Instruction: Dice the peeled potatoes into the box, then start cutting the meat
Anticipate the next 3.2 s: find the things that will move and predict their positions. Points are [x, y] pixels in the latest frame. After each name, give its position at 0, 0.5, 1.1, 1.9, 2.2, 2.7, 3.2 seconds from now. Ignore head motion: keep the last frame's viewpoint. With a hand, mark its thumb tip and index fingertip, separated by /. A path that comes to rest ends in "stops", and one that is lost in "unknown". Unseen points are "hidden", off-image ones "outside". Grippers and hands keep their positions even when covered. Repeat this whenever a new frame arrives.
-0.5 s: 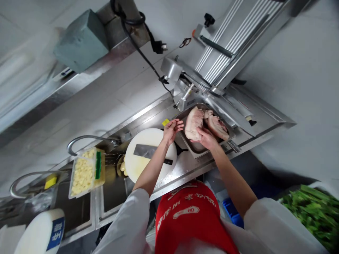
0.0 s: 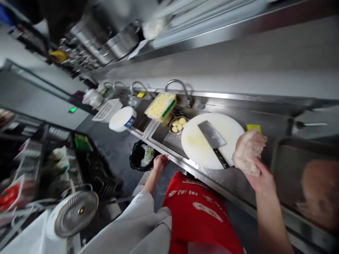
steel tray of pork: [310, 182] [310, 182] [310, 182] [316, 184] [294, 196] [293, 207] [197, 162]
chunk of pork: [239, 154] [191, 143] [197, 140] [201, 141] [201, 141] [201, 141] hidden
left hand: [165, 153]/[164, 156] [130, 149]/[128, 148] [189, 151]/[193, 144] [267, 174]/[271, 168] [314, 181]/[309, 164] [322, 198]/[304, 173] [184, 144]/[185, 133]

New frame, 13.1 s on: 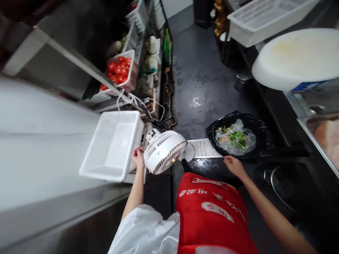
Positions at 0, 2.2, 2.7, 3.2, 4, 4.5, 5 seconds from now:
small white fan: [163, 151] hidden [161, 145] [177, 176] hidden hidden hidden
right hand: [222, 159]/[220, 158] [174, 158]/[169, 159] [177, 159]/[174, 159] [221, 202]/[219, 200] outside unknown

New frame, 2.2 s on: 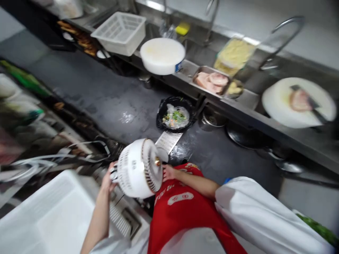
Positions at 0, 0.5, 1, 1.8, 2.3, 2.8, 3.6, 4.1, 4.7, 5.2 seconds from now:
chunk of pork: [300, 100] [300, 100] [300, 100] [300, 100] [300, 100] [300, 100] [308, 109] [317, 110] [329, 111] [335, 98]
round white cutting board: [299, 102] [299, 102] [299, 102] [305, 100] [296, 102] [302, 109] stops
black-handled cleaver: [309, 101] [309, 101] [309, 101] [309, 101] [309, 101] [309, 101] outside [338, 102] stops
small white fan: hidden [140, 170] [181, 159] hidden hidden hidden hidden hidden hidden hidden
right hand: [162, 166]/[159, 171] [164, 165]/[161, 167] [211, 153]/[209, 154] [292, 147]/[286, 145] [338, 130]/[333, 129] [330, 124]/[328, 122] outside outside/[335, 123] outside/[337, 113] outside/[336, 114]

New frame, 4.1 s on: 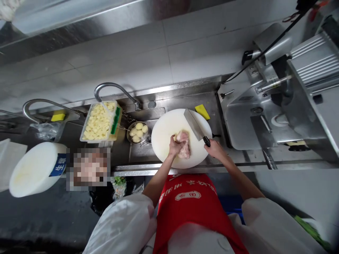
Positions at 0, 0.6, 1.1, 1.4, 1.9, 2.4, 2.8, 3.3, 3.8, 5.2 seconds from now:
chunk of pork: [182, 147] [187, 147] [177, 138] [176, 145] stops
black-handled cleaver: [194, 126] [194, 125] [194, 124] [193, 124] [192, 125] [187, 136] [182, 146] [180, 144] [173, 140] [214, 168]
right hand: [206, 146]/[206, 146] [202, 138]/[202, 135] [202, 139]/[201, 136] [201, 139]/[201, 137] [200, 140]/[200, 137] [204, 152]/[205, 152] [201, 161]/[202, 161] [198, 158]/[198, 157] [194, 154]/[193, 153] [237, 187]/[237, 184]

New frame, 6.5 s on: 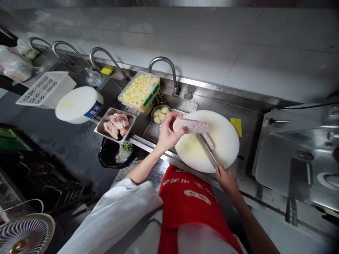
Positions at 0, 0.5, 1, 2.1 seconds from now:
chunk of pork: [191, 126] [182, 151] [189, 167] [199, 144]
black-handled cleaver: [207, 151] [211, 148] [215, 144] [212, 148]
left hand: [189, 127]/[184, 116] [196, 153]/[196, 128] [194, 158]/[199, 138] [204, 147]/[203, 147]

